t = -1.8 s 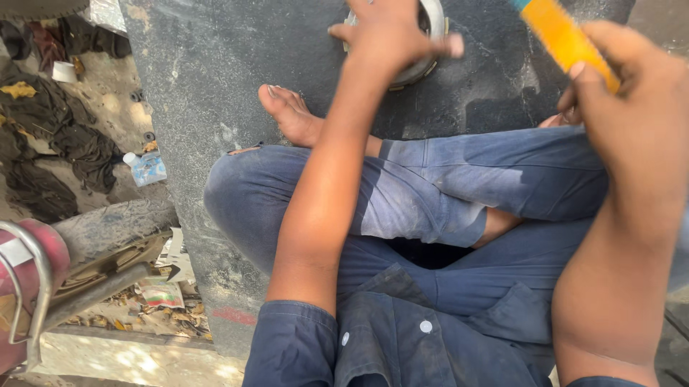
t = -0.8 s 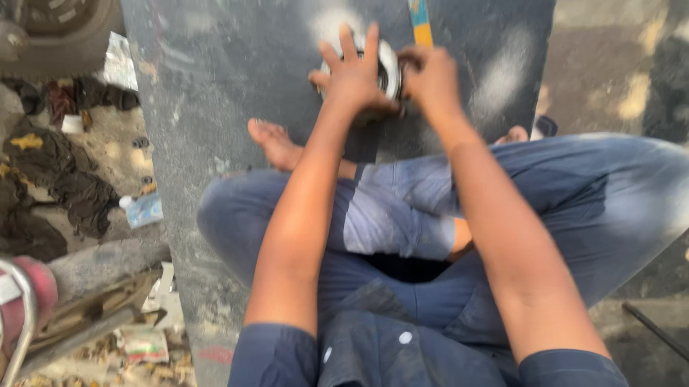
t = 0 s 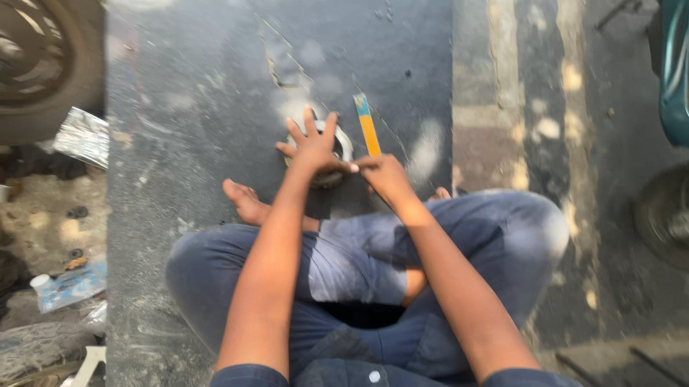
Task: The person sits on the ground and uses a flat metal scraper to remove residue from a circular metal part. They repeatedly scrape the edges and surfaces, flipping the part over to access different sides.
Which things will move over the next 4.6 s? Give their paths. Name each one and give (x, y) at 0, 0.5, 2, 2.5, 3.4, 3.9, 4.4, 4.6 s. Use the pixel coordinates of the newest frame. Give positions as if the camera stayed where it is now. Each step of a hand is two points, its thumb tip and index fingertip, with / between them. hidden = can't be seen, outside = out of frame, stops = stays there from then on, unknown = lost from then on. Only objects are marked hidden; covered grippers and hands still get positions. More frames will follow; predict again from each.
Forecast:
round metal clutch assembly: (321, 154) (322, 141) (330, 133) (333, 129) (329, 121) (331, 117) stops
left hand: (359, 172)/(336, 113) (360, 150)/(334, 95) (359, 150)/(322, 100) (295, 111)/(291, 113) (353, 155)/(321, 84) stops
right hand: (365, 170)/(355, 163) (362, 185)/(348, 184) (348, 195)/(340, 186) (379, 125)/(375, 122) (374, 137)/(363, 123) (379, 134)/(370, 127) (365, 154)/(356, 143) (369, 148)/(359, 137)

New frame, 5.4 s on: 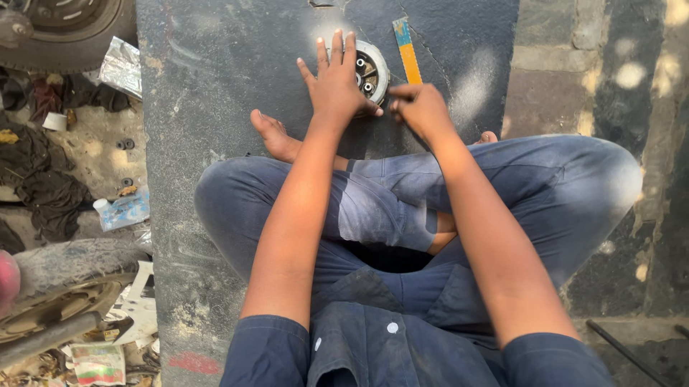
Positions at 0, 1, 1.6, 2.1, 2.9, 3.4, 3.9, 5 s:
round metal clutch assembly: (355, 74) (352, 67) (354, 65) (360, 58) (370, 66) (367, 70) (370, 76) (383, 83)
left hand: (378, 116)/(347, 32) (375, 109)/(352, 30) (381, 99)/(345, 24) (383, 96)/(336, 16) (384, 114)/(345, 23) (374, 47)/(345, 25) (355, 43)/(367, 45) (377, 58)/(378, 63)
right hand: (395, 106)/(386, 95) (397, 90)/(390, 84) (409, 50)/(386, 66) (397, 55)/(381, 55) (377, 92)/(387, 36) (380, 84)/(382, 43) (376, 94)/(375, 50) (401, 58)/(398, 51)

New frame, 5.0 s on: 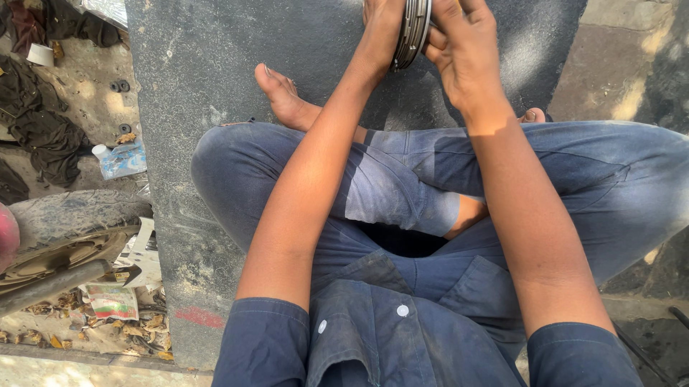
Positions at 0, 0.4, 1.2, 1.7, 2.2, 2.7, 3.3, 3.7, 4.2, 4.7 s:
round metal clutch assembly: (411, 24) (413, 17) (414, 4) (416, 11) (419, 15) (416, 7) (400, 21) (402, 22) (401, 29) (416, 31)
yellow and blue hacksaw blade scraper: (457, 19) (457, 19) (457, 19) (457, 19) (457, 19) (457, 19) (457, 19) (457, 19) (457, 19) outside
left hand: outside outside outside outside outside outside outside outside (382, 6)/outside (398, 18)/outside
right hand: outside outside/(436, 21) (397, 45)/outside (413, 25)/outside (412, 23)/outside (401, 45)/outside (420, 17)/outside (429, 12)/(425, 5) (453, 63)/(492, 28) (494, 27)/(495, 14)

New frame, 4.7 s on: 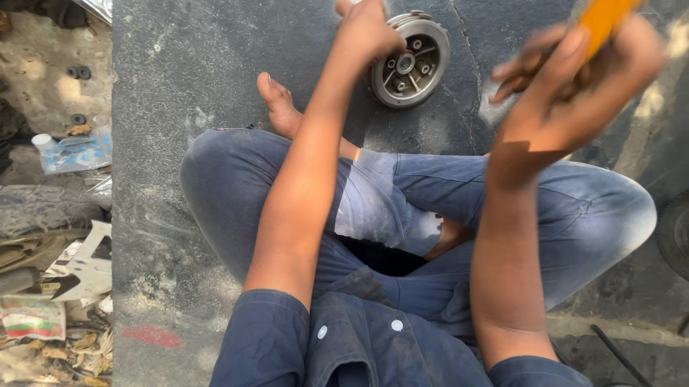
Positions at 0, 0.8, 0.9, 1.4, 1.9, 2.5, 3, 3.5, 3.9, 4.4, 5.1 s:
round metal clutch assembly: (408, 60) (399, 56) (402, 60) (406, 53) (419, 56) (413, 64) (419, 61) (422, 66) (404, 17) (387, 11) (385, 20)
yellow and blue hacksaw blade scraper: (608, 13) (579, 38) (575, 41) (555, 58) (554, 57) (554, 56) (469, 61) (475, 40) (472, 48) (430, 50) (471, 61)
left hand: (395, 47)/(380, 18) (406, 39)/(416, 25) (405, 40)/(418, 23) (409, 41)/(415, 25) (412, 39)/(426, 11) (410, 54)/(420, 13) (419, 62)/(425, 22) (421, 71)/(430, 22) (401, 24)/outside (395, 17)/outside (388, 12)/outside
right hand: (492, 67)/(493, 58) (410, 114)/(417, 112) (440, 98)/(436, 95) (493, 113)/(501, 95) (437, 104)/(438, 113) (492, 105)/(484, 92) (461, 101)/(455, 105) (472, 85)/(468, 90) (468, 99)/(490, 62) (434, 114)/(455, 65) (476, 107)/(493, 61)

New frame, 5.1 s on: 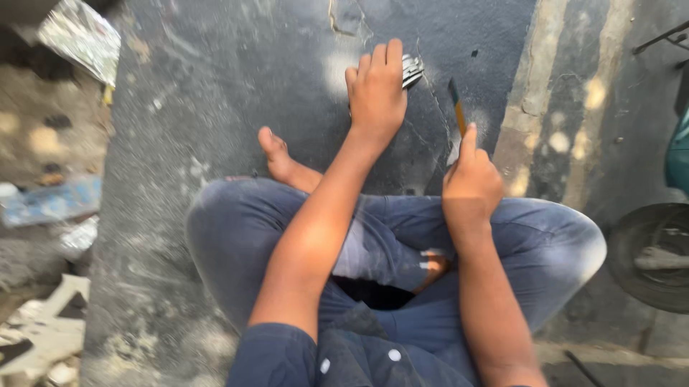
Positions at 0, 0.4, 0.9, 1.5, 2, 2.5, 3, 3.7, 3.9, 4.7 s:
yellow and blue hacksaw blade scraper: (460, 116) (435, 101) (432, 102) (432, 101) (436, 112) (421, 120) (434, 102) (459, 98) (437, 125) (454, 110)
left hand: (390, 74)/(398, 46) (388, 72)/(397, 49) (387, 71)/(397, 44) (389, 70)/(399, 45) (390, 69)/(385, 33) (389, 72)/(381, 21) (393, 70)/(387, 22) (392, 66)/(388, 19) (391, 74)/(385, 24) (394, 65)/(372, 61)
right hand: (462, 153)/(475, 116) (445, 152)/(455, 113) (446, 152)/(453, 115) (445, 151)/(451, 113) (447, 163)/(445, 130) (442, 156)/(440, 121) (452, 152)/(451, 129) (447, 150)/(461, 112) (441, 156)/(453, 118) (459, 130)/(458, 114)

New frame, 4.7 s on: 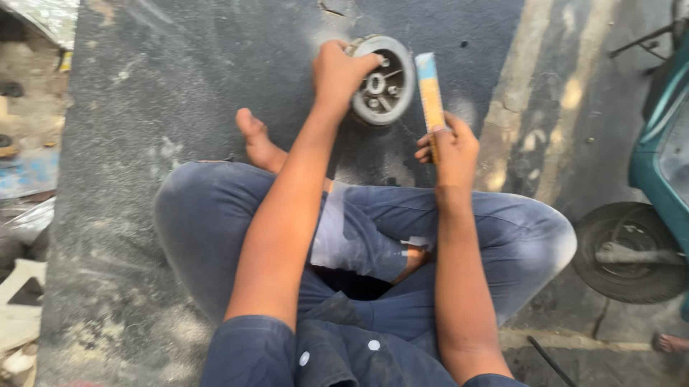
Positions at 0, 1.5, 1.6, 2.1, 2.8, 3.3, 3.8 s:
round metal clutch assembly: (378, 80) (377, 51) (378, 51) (374, 74) (373, 96) (367, 96) (361, 97)
yellow and blue hacksaw blade scraper: (433, 108) (393, 104) (394, 98) (400, 113) (413, 121) stops
left hand: (374, 60)/(353, 56) (367, 17)/(355, 27) (370, 19)/(359, 27) (394, 82)/(389, 55) (389, 129)/(408, 94) (361, 105)/(334, 53) (370, 140)/(341, 56)
right hand: (437, 127)/(437, 112) (404, 145)/(411, 116) (406, 144)/(411, 116) (400, 150)/(401, 118) (415, 89)/(392, 94) (383, 112)/(402, 80) (391, 123)/(413, 108)

